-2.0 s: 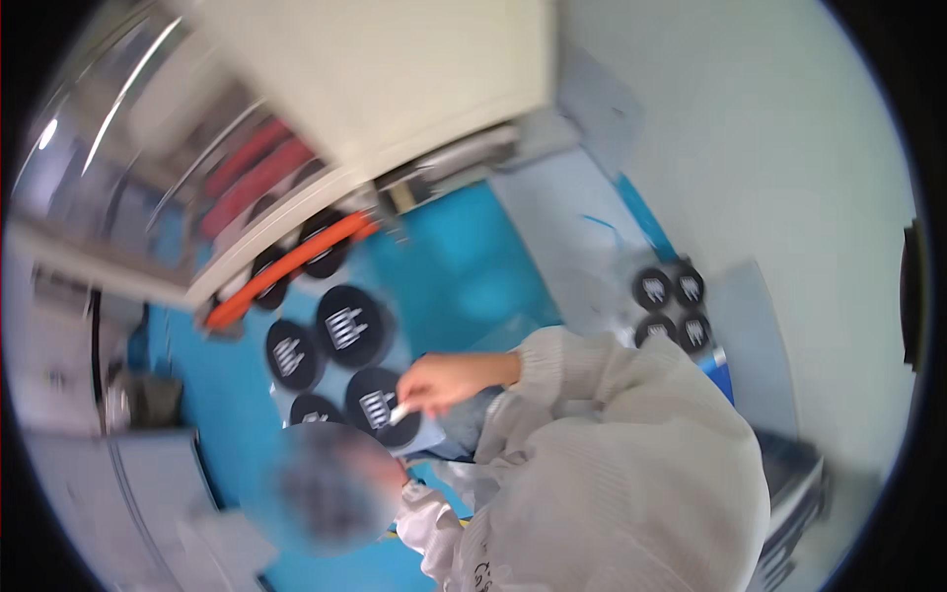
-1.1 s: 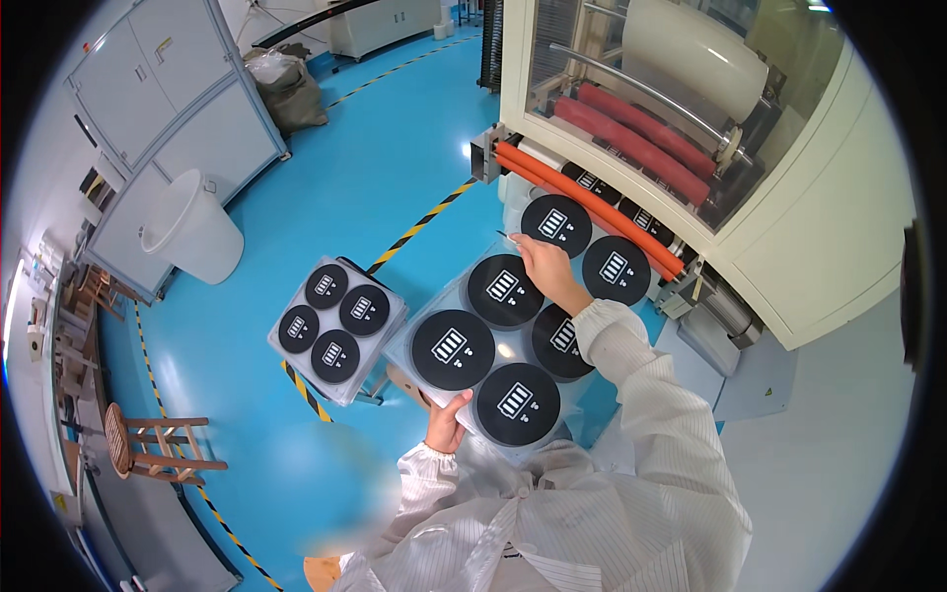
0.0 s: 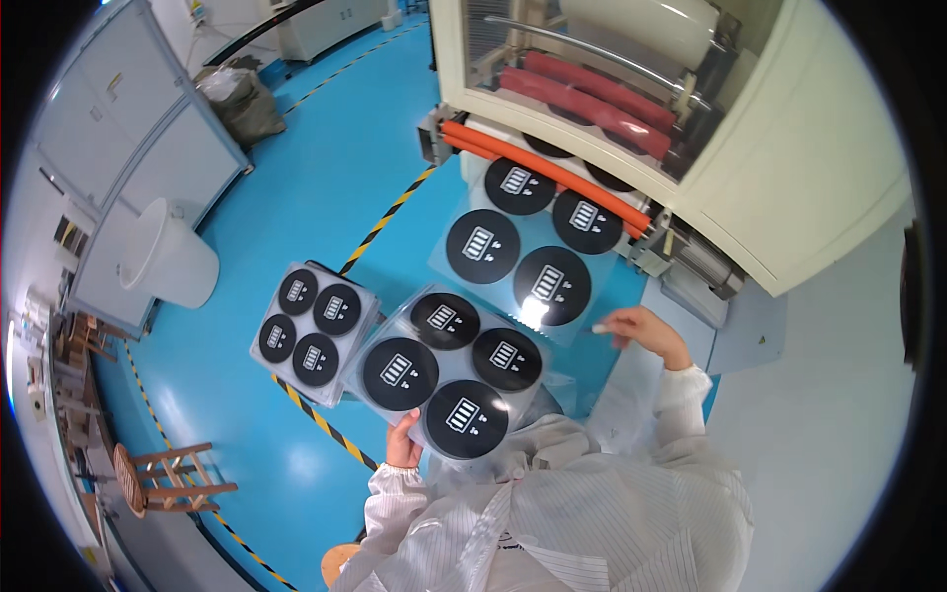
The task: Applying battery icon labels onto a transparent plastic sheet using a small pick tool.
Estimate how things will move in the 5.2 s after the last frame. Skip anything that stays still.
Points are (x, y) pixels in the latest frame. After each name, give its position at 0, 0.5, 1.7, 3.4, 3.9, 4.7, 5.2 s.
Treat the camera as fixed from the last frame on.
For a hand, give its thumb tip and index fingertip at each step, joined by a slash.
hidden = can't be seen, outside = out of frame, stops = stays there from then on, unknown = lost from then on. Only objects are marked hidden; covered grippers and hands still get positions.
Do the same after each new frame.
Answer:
small blade tool with white handle: (599, 329) (568, 356) (474, 210) (563, 370) (552, 239) (467, 217) (644, 300)
stack of clear sheets with four black battery labels: (451, 367) (471, 325) (486, 312) (518, 268) (504, 287) (482, 317) (483, 314)
left hand: (417, 413)/(414, 395) (438, 372)/(446, 364) (454, 377)/(445, 352) (466, 329)/(479, 320) (466, 356)/(464, 331) (442, 380)/(438, 356) (443, 367)/(445, 348)
right hand: (608, 341)/(603, 345) (587, 360)/(576, 365) (487, 220)/(477, 212) (582, 374)/(571, 376) (559, 251)/(554, 237) (481, 222)/(473, 217) (658, 304)/(653, 302)

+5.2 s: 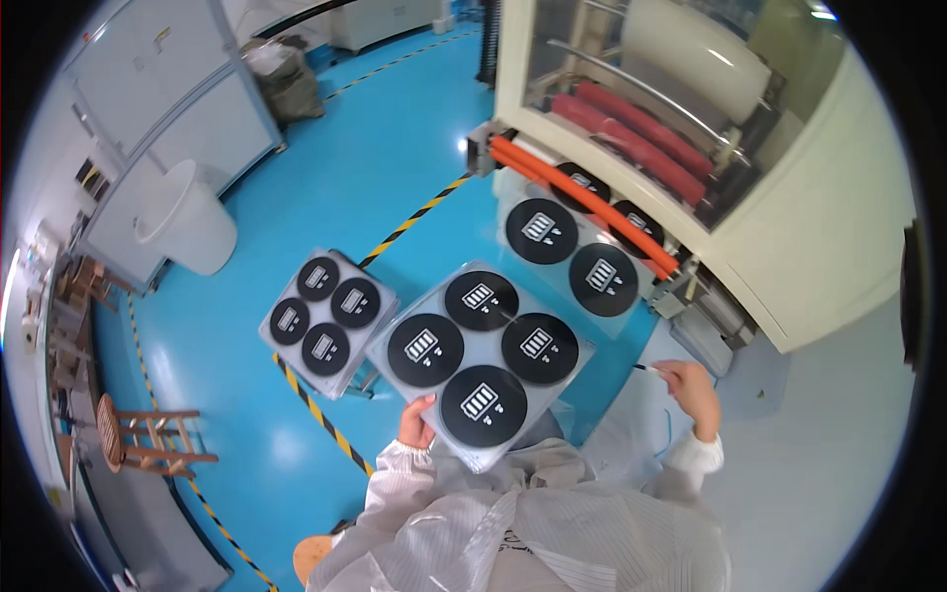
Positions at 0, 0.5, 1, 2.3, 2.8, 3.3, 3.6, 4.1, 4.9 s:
small blade tool with white handle: (650, 369) (651, 358) (640, 353) (588, 248) (565, 243) (656, 321) (675, 337) (659, 333) (646, 337)
stack of clear sheets with four black battery labels: (482, 351) (375, 300) (365, 302) stops
stack of clear sheets with four black battery labels: (589, 232) (589, 232) (608, 294) (574, 323) (572, 335) (569, 339) (552, 336) (562, 325) (602, 296)
left hand: (430, 397)/(436, 378) (365, 347)/(366, 348) (341, 343)/(334, 340) (548, 362)/(551, 356) (546, 375)/(547, 368) (536, 383)/(534, 373) (529, 376)/(525, 359) (541, 357)/(541, 356) (580, 339)/(577, 325)
right hand: (663, 376)/(658, 372) (659, 363)/(653, 363) (645, 358)/(636, 362) (596, 255)/(591, 244) (577, 251)/(569, 244) (662, 323)/(655, 321) (685, 342)/(677, 346) (672, 339)/(661, 344) (660, 341)/(651, 342)

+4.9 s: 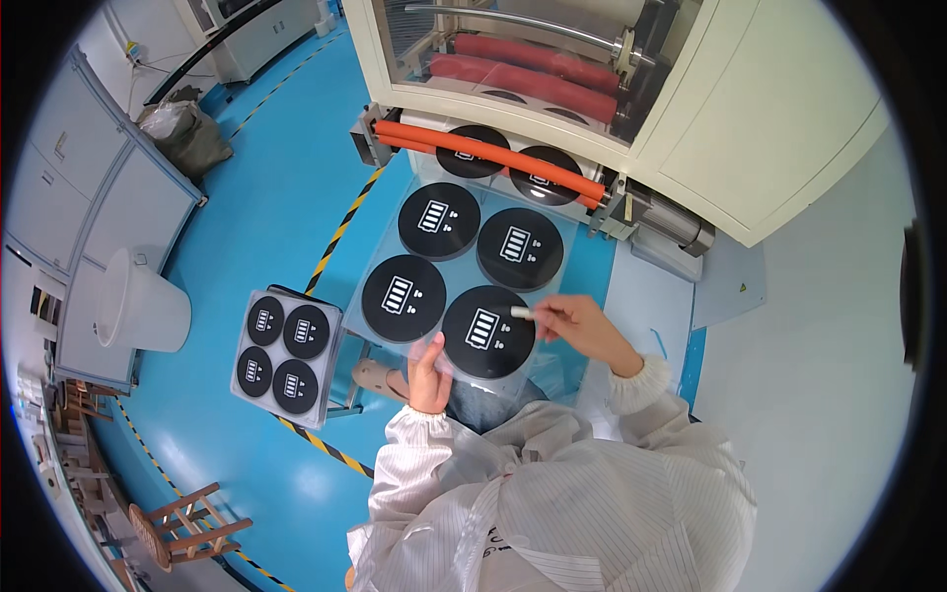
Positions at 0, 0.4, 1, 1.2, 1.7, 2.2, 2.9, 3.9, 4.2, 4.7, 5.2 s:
small blade tool with white handle: (521, 312) (474, 197) (427, 187) (424, 188) (540, 221) (582, 235) (583, 210) (453, 121) (468, 128) (630, 194) (603, 166)
stack of clear sheets with four black battery labels: (462, 275) (459, 287) (460, 286) (460, 283) (459, 295) (455, 277) (500, 188) (491, 200) (491, 206) (490, 227) (499, 188)
left hand: (439, 338)/(437, 320) (441, 353)/(429, 335) (446, 354)/(433, 337) (444, 353)/(430, 334) (443, 365)/(428, 348) (440, 338)/(433, 322) (482, 250)/(476, 237) (481, 263)/(465, 250) (482, 268)/(463, 254) (472, 277)/(461, 264) (485, 239)/(475, 230)
right hand: (540, 313)/(532, 316) (485, 204)/(475, 194) (442, 193)/(432, 188) (440, 194)/(427, 190) (550, 220)/(540, 221) (597, 232)/(586, 235) (601, 210)/(593, 219) (470, 125)/(458, 123) (479, 126)/(470, 127) (642, 180)/(638, 190) (620, 160)/(613, 174)

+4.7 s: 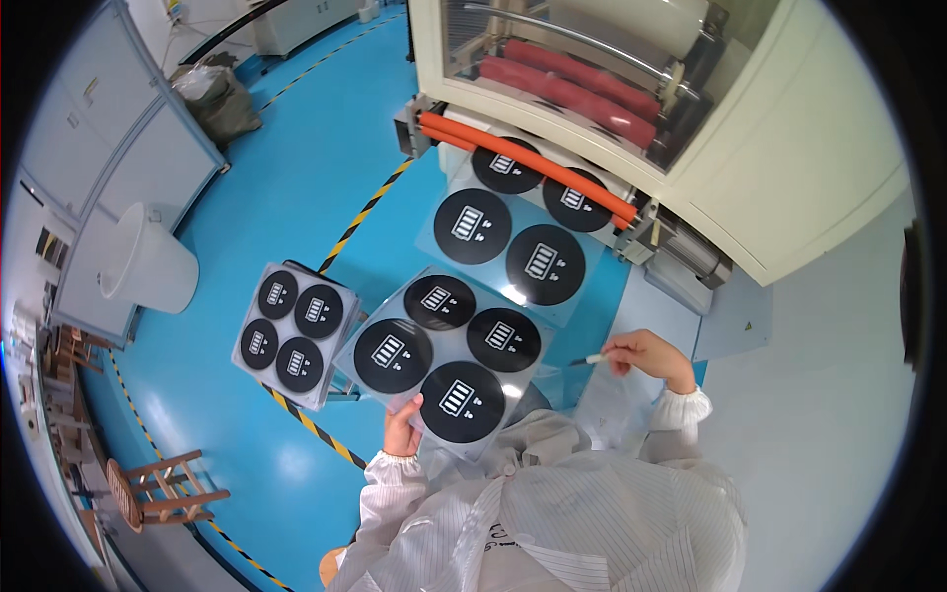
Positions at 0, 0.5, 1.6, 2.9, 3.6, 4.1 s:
small blade tool with white handle: (592, 360) (565, 344) (506, 179) (566, 230) (608, 274) (615, 303)
stack of clear sheets with four black battery labels: (450, 349) (462, 325) (496, 275) (483, 293) (489, 271) (544, 203)
left hand: (421, 399)/(416, 379) (434, 380)/(429, 363) (465, 342)/(459, 319) (456, 361)/(449, 340) (455, 340)/(459, 324) (492, 271)/(497, 257)
right hand: (609, 350)/(603, 355) (584, 345)/(574, 351) (520, 186)/(510, 176) (573, 235)/(566, 234) (626, 278)/(615, 282) (636, 302)/(623, 307)

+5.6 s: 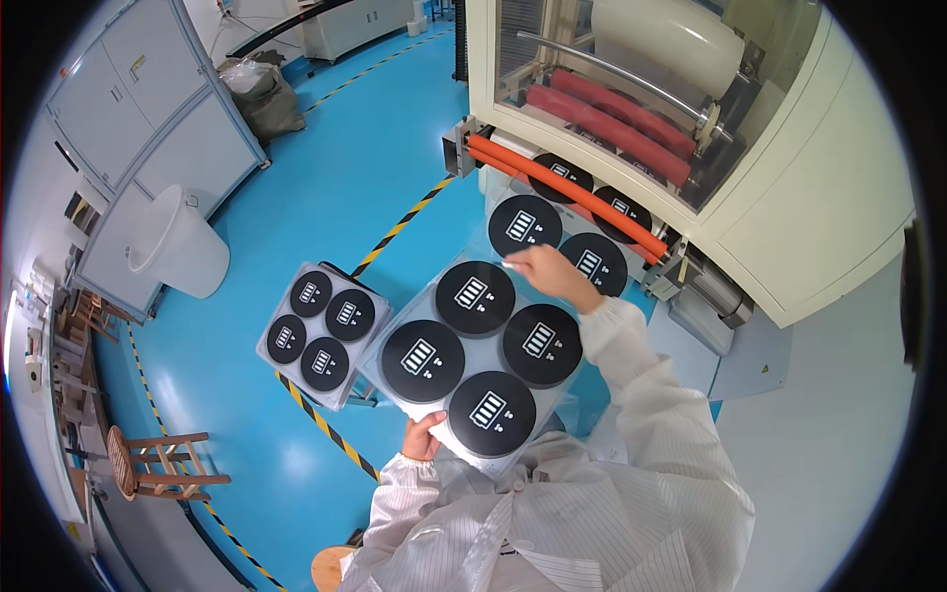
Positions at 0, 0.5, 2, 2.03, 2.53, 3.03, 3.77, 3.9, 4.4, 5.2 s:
small blade tool with white handle: (507, 265) (624, 348) (563, 220) (552, 216) (505, 205) (553, 234) (644, 285) (639, 287) (636, 305) (637, 292)
stack of clear sheets with four black battery labels: (484, 352) (482, 361) (523, 304) (521, 304) (509, 314) (507, 324) (373, 278) (360, 285) (350, 310) (371, 279)
clear sheet with four black battery labels: hidden hidden (601, 191) (601, 191) (601, 191) (601, 191) (601, 191) (610, 208) (603, 238) (594, 249)
left hand: (441, 416)/(443, 395) (440, 415)/(442, 394) (478, 373)/(479, 351) (478, 374)/(479, 351) (471, 381)/(470, 359) (467, 389)/(469, 368) (355, 323)/(356, 319) (335, 325)/(336, 321) (338, 348)/(320, 351) (539, 308)/(545, 298)
right hand: (521, 268)/(511, 263) (636, 355)/(628, 355) (573, 234)/(567, 220) (564, 227)/(558, 213) (519, 213)/(510, 205) (562, 236)/(554, 233) (659, 286)/(651, 288) (651, 289)/(642, 293) (650, 306)/(641, 312) (652, 293)/(645, 296)

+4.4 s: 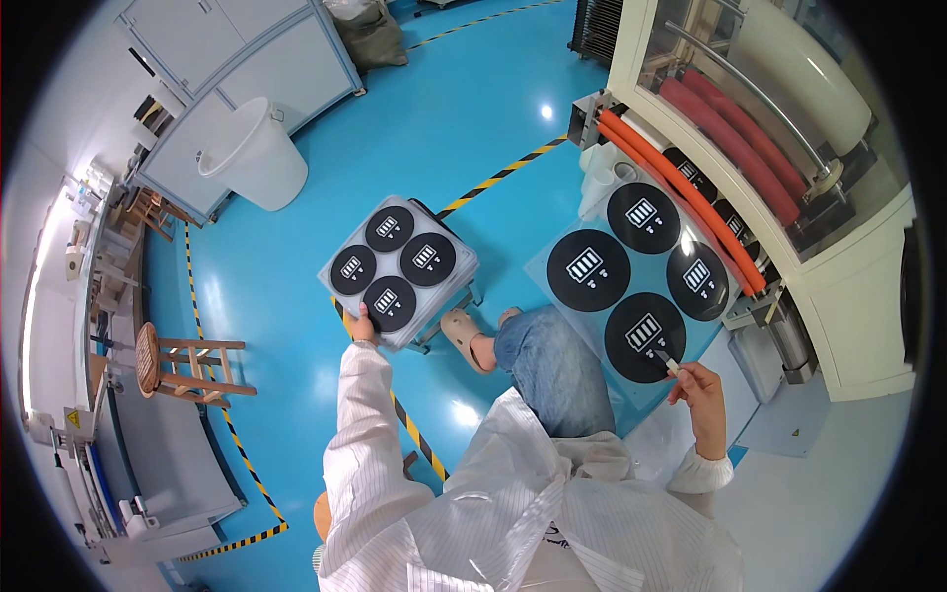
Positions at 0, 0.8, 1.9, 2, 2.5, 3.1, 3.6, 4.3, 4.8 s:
small blade tool with white handle: (670, 364) (673, 352) (625, 187) (641, 193) (760, 326) (749, 306) (776, 297) (758, 371) (742, 389)
stack of clear sheets with four black battery labels: (391, 265) (412, 241) (412, 241) (412, 241) (412, 241) hidden hidden hidden hidden
clear sheet with four black battery labels: (644, 275) (633, 283) (633, 289) (638, 291) (540, 252) (426, 243) (471, 231) stops
clear sheet with four black battery labels: hidden (724, 196) (724, 196) (724, 196) (724, 196) (732, 228) (754, 229) (739, 255) (723, 269)
left hand: (364, 300)/(347, 298) (555, 331)/(570, 319) (571, 348)/(578, 339) (571, 346)/(577, 336) (500, 295)/(490, 282) (409, 266)/(385, 269) (706, 345)/(698, 296) (745, 343)/(748, 335) (726, 364)/(723, 347)
right hand: (684, 372)/(673, 374) (690, 360)/(681, 359) (640, 193)/(630, 189) (650, 197)/(641, 193) (764, 332)/(757, 332) (760, 315)/(750, 318) (786, 304)/(775, 310) (767, 363)/(763, 365) (747, 380)/(743, 386)

